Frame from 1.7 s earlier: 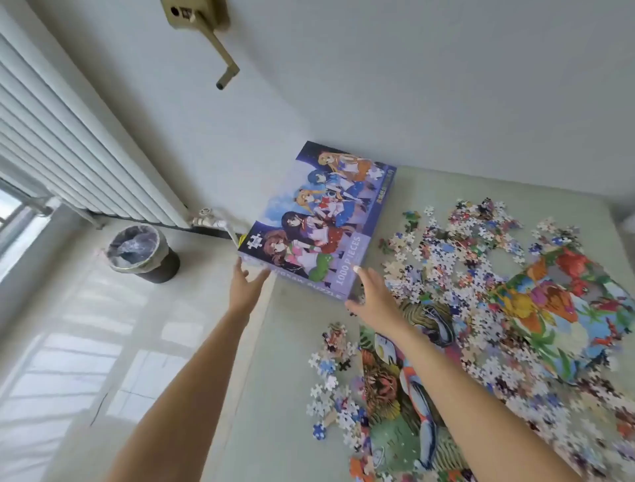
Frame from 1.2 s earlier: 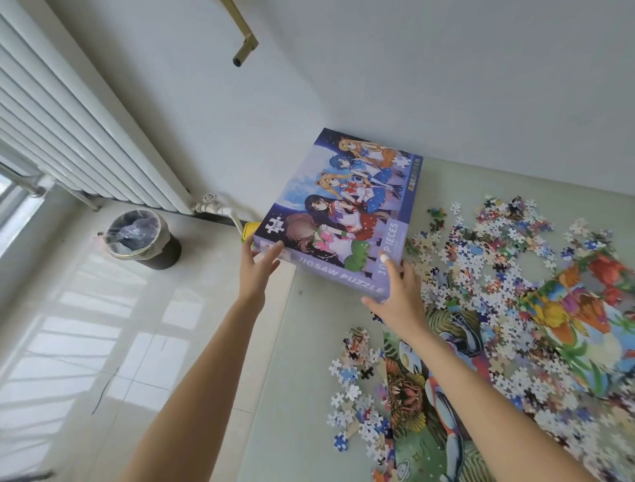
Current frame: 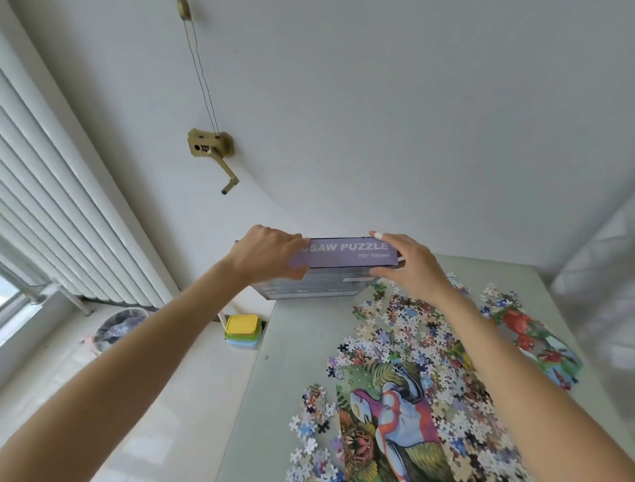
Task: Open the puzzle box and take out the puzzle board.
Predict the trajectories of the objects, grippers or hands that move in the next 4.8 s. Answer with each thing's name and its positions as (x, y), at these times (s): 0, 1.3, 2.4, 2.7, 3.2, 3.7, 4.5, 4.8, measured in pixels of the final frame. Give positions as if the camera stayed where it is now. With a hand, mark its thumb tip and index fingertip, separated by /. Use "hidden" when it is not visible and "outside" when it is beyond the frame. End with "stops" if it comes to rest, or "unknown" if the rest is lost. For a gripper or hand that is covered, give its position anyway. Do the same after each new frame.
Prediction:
purple jigsaw puzzle box: (319, 270) (297, 250) (293, 265) (291, 265) (300, 269) (301, 267) (294, 269) (294, 269)
left hand: (307, 261)/(300, 247) (277, 215)/(282, 212) (238, 218)/(214, 198) (248, 231)/(221, 203) (255, 231)/(232, 207) (246, 221)/(237, 209) (329, 298)/(333, 288) (368, 402)/(362, 372)
right hand: (371, 269)/(373, 229) (369, 185)/(374, 182) (341, 200)/(334, 193) (337, 194)/(327, 188) (337, 182)/(329, 183) (348, 187)/(343, 179) (384, 306)/(379, 296) (444, 438)/(448, 409)

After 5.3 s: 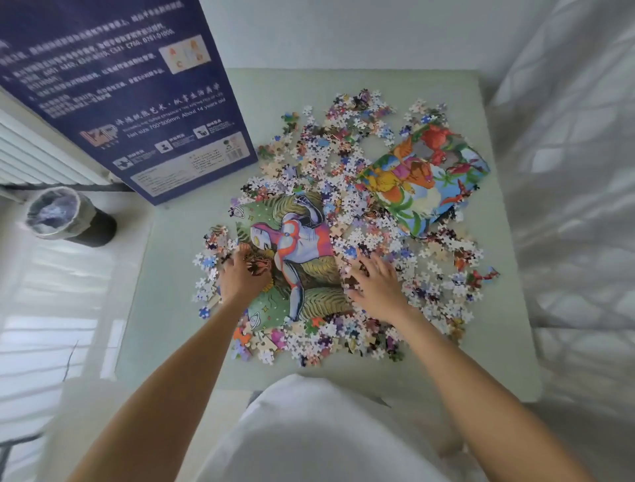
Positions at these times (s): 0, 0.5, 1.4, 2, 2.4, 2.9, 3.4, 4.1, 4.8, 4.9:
purple jigsaw puzzle box: (124, 89) (124, 89) (124, 89) (124, 89) (124, 89) (124, 89) (124, 89) (124, 89) (130, 95) (139, 99)
green Ultraman picture sheet: (293, 258) (309, 240) (275, 260) (262, 268) hidden hidden hidden hidden hidden hidden
colorful dinosaur picture sheet: (425, 177) (424, 173) (316, 238) (299, 258) (295, 242) (222, 141) outside outside (162, 41) (167, 49)
left hand: (270, 272)/(243, 251) (279, 226)/(265, 213) (273, 262)/(252, 248) (269, 264)/(254, 244) (252, 259)/(243, 230) (146, 168)/(135, 147) outside outside (37, 57)/(4, 50) (43, 52)/(13, 46)
right hand: (349, 285)/(347, 267) (394, 221)/(404, 193) (335, 306)/(321, 302) (314, 306)/(305, 275) (331, 242)/(349, 228) (281, 138)/(281, 148) outside outside outside/(194, 5) (188, 1)/(193, 11)

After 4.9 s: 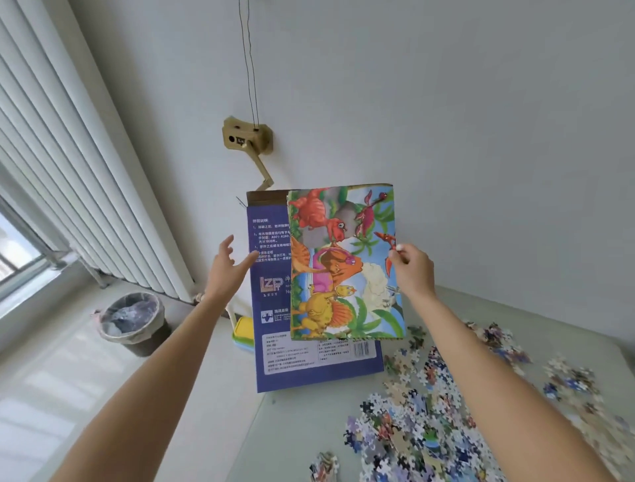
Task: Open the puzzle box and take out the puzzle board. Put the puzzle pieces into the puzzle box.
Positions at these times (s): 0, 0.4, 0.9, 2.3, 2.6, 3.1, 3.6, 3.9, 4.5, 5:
purple jigsaw puzzle box: (306, 296) (311, 296) (332, 297) (334, 322) (336, 322) (322, 317) (318, 311) (289, 305) stops
colorful dinosaur picture sheet: (344, 262) (352, 242) (398, 105) hidden hidden hidden hidden hidden hidden hidden
left hand: (258, 251)/(233, 236) (270, 233)/(247, 220) (271, 263)/(250, 223) (258, 295)/(226, 232) (256, 304)/(216, 238) (244, 333)/(203, 263) (239, 313)/(196, 254) (211, 309)/(168, 263) outside outside
right hand: (394, 251)/(391, 255) (400, 236)/(397, 245) (467, 144)/(469, 153) (336, 286)/(326, 268) (426, 295)/(451, 278) (404, 284)/(429, 263) (390, 282)/(413, 249) (392, 298)/(414, 264) outside outside

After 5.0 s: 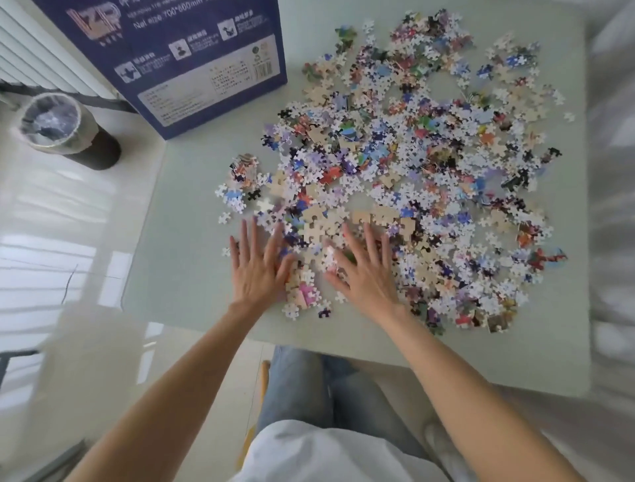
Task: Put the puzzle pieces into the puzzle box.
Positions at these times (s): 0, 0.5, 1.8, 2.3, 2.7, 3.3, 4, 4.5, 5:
small handful of puzzle pieces: hidden hidden (317, 162) (318, 163) (307, 153) outside outside outside hidden
handful of puzzle pieces: hidden hidden (346, 159) (355, 166) (363, 159) outside outside outside hidden
left hand: (292, 250)/(277, 219) (311, 215)/(284, 175) (328, 181)/(318, 129) (324, 170)/(321, 157) (312, 160)/(308, 155) outside outside outside outside
right hand: (326, 269)/(330, 234) (341, 215)/(372, 167) (332, 180)/(350, 149) (345, 172)/(360, 155) (358, 161)/(367, 144) outside outside outside outside

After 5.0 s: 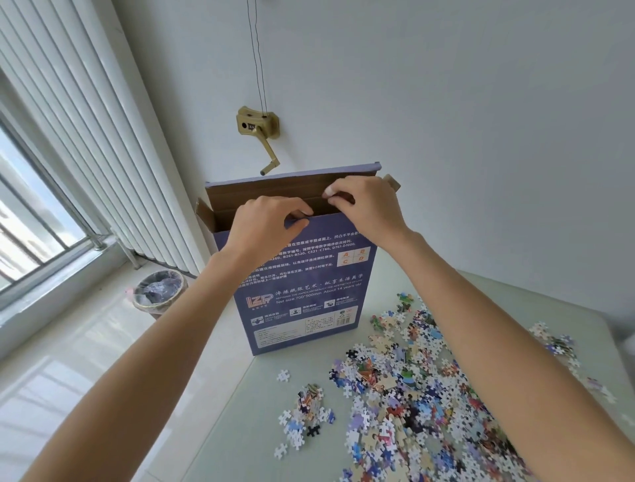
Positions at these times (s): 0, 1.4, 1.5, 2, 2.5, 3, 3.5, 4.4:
small handful of puzzle pieces: hidden (338, 414) (358, 422) (378, 431) (371, 425) (363, 418) (365, 377) (304, 208)
handful of puzzle pieces: hidden (368, 421) (377, 433) (394, 434) (400, 429) (417, 414) (427, 400) (353, 187)
left hand: (307, 214)/(311, 207) (341, 432)/(334, 387) (367, 446)/(356, 395) (385, 462)/(377, 402) (378, 430)/(374, 413) (361, 419)/(365, 410) (365, 374)/(371, 361) (300, 205)/(305, 194)
right hand: (330, 192)/(326, 190) (370, 434)/(364, 407) (378, 449)/(374, 414) (379, 453)/(400, 405) (392, 433)/(396, 412) (414, 416)/(419, 395) (418, 403)/(421, 390) (351, 195)/(347, 179)

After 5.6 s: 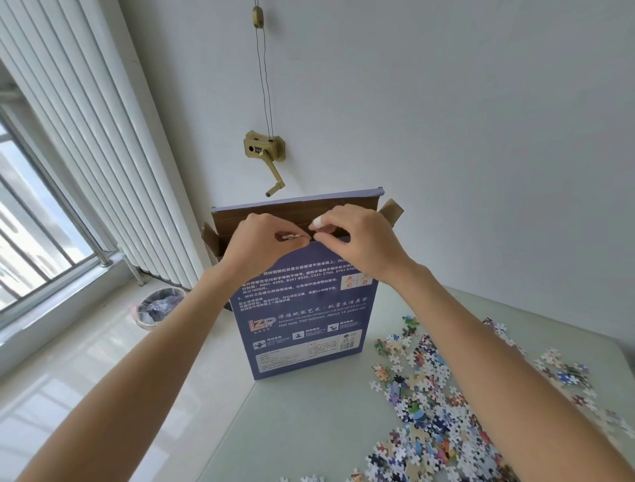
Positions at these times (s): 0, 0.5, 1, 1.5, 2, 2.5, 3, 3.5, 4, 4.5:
purple jigsaw puzzle box: (303, 290) (303, 290) (304, 288) (320, 300) (320, 308) stops
left hand: (306, 237)/(308, 233) (301, 240)/(302, 231) (304, 246)/(311, 235) (323, 249)/(331, 238) (326, 263)/(331, 242) (335, 265)/(340, 252) (362, 450)/(356, 405) outside/(350, 463) outside/(370, 472) outside
right hand: (316, 232)/(313, 223) (332, 219)/(333, 221) (368, 245)/(367, 230) (386, 242)/(388, 235) (389, 250)/(385, 234) (402, 254)/(396, 239) outside/(414, 443) outside outside/(388, 459) outside

